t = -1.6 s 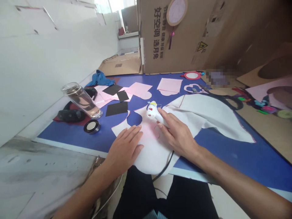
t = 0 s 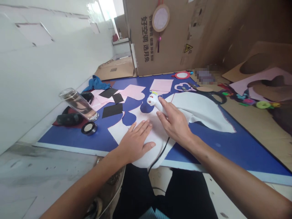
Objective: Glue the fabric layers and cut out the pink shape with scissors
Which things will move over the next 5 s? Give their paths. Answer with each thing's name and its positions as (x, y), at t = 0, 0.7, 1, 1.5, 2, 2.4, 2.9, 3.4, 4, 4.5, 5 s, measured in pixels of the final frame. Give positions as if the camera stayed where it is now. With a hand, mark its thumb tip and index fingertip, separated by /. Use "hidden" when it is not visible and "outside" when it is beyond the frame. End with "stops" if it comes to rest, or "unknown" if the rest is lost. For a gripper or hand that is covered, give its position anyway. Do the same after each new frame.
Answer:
white hot glue gun: (154, 101) (122, 107) (111, 110) (111, 112) stops
white fabric with pink patch: (185, 114) (185, 114) (185, 114) (185, 114) (164, 123) (168, 117) (175, 119) (166, 120) (167, 120) (166, 114) (165, 109)
left hand: (155, 144)/(153, 126) (133, 137)/(138, 129) (111, 147)/(114, 139) (92, 147)/(97, 141) (93, 148)/(95, 141) (136, 132)/(138, 127) (138, 104)/(141, 104) (147, 131)/(153, 132) (147, 126)/(152, 127) (153, 99)/(149, 103) (153, 100)/(146, 101)
right hand: (159, 112)/(157, 99) (128, 118)/(123, 106) (110, 122)/(106, 117) (105, 123)/(106, 121) (166, 105)/(163, 101) (181, 94)/(178, 94) (162, 110)/(150, 111) (155, 114)/(146, 115) (163, 104)/(156, 103) (169, 95)/(164, 97) (176, 92)/(169, 84)

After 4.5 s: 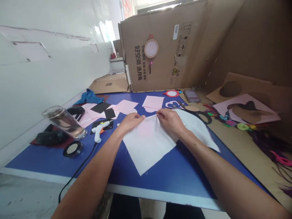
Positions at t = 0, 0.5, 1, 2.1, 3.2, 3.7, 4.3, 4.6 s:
white fabric with pink patch: (157, 137) (156, 133) (156, 132) (160, 131) (161, 140) (163, 146) (165, 148) (167, 149)
left hand: (145, 118)/(141, 121) (145, 120)/(138, 121) (143, 119)/(139, 119) (157, 150)/(161, 150) (169, 164)/(171, 156) (150, 135)/(146, 133) (152, 132)/(152, 131) (155, 136)/(156, 137)
right hand: (160, 115)/(156, 116) (167, 113)/(160, 105) (159, 114)/(156, 108) (171, 120)/(168, 120) (161, 122)/(158, 122) (166, 126)/(159, 124) (165, 133)/(163, 131) (170, 135)/(166, 134)

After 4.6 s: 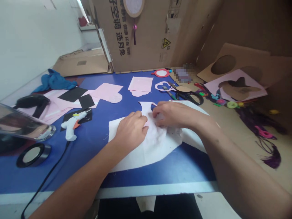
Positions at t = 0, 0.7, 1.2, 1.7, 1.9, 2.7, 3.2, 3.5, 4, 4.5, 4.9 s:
white fabric with pink patch: (157, 137) (158, 137) (154, 134) (151, 129) (150, 128) (149, 129) (148, 131) (149, 131) (149, 116) (139, 114) (143, 112)
left hand: (143, 125)/(145, 125) (143, 123)/(144, 126) (129, 115)/(127, 115) (126, 112)/(126, 114) (127, 112)/(127, 110) (134, 109)/(132, 116) (136, 118)/(133, 120) (138, 122)/(133, 125) (108, 86)/(114, 85) (115, 92)/(118, 84) (121, 95)/(122, 87)
right hand: (160, 122)/(155, 120) (160, 121)/(156, 121) (159, 119)/(155, 117) (159, 110)/(152, 108) (156, 110)/(151, 103) (153, 107)/(146, 103) (150, 108)/(143, 103) (149, 107)/(142, 102) (161, 83)/(158, 78) (140, 103)/(141, 103) (150, 92)/(156, 96)

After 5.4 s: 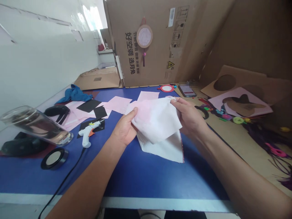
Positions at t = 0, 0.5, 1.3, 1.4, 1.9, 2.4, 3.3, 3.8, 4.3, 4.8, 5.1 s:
white fabric with pink patch: (159, 125) (155, 126) (154, 129) (154, 129) (155, 128) (155, 128) (155, 128) (150, 123) (143, 121) (138, 118) (131, 103)
left hand: (139, 107)/(143, 105) (138, 107)/(141, 103) (142, 109)/(140, 102) (143, 110)/(141, 101) (146, 114)/(146, 105) (145, 114)/(146, 106) (144, 114)/(148, 109) (124, 103)/(128, 98) (116, 99)/(119, 95) (113, 106)/(119, 101) (106, 109)/(114, 103)
right hand: (168, 101)/(171, 103) (157, 107)/(153, 110) (151, 116)/(146, 117) (151, 118)/(148, 115) (153, 114)/(151, 111) (153, 115)/(150, 112) (154, 115)/(151, 110) (156, 112)/(156, 113) (146, 132)/(153, 127) (160, 124)/(155, 126) (173, 66)/(167, 68)

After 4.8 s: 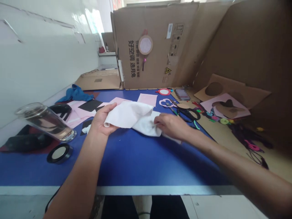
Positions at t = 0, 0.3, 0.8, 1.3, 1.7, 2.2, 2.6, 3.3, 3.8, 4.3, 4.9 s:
white fabric with pink patch: (139, 117) (133, 103) (147, 121) (148, 127) (154, 135) (152, 153) (150, 145) (155, 144) (159, 144) (158, 143) (161, 144)
left hand: (118, 105)/(122, 101) (113, 107)/(119, 102) (133, 135)/(136, 131) (130, 137)/(135, 132) (136, 138)/(139, 131) (127, 163)/(125, 146) (128, 172)/(126, 157) (135, 160)/(127, 159) (142, 157)/(142, 151) (130, 162)/(122, 153) (141, 158)/(140, 142)
right hand: (159, 123)/(154, 124) (171, 73)/(166, 74) (158, 135)/(158, 125) (154, 169)/(151, 162) (153, 153)/(153, 147) (181, 167)/(181, 158) (158, 142)/(156, 131) (159, 140)/(157, 129) (159, 139)/(156, 128) (159, 140)/(155, 128) (167, 137)/(160, 128)

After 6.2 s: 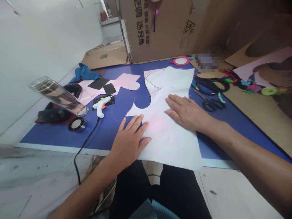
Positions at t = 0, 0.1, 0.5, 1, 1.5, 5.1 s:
left hand: (148, 137)/(148, 124) (148, 137)/(148, 123) (153, 141)/(154, 124) (158, 150)/(159, 131) (165, 158)/(163, 134) (158, 175)/(156, 189)

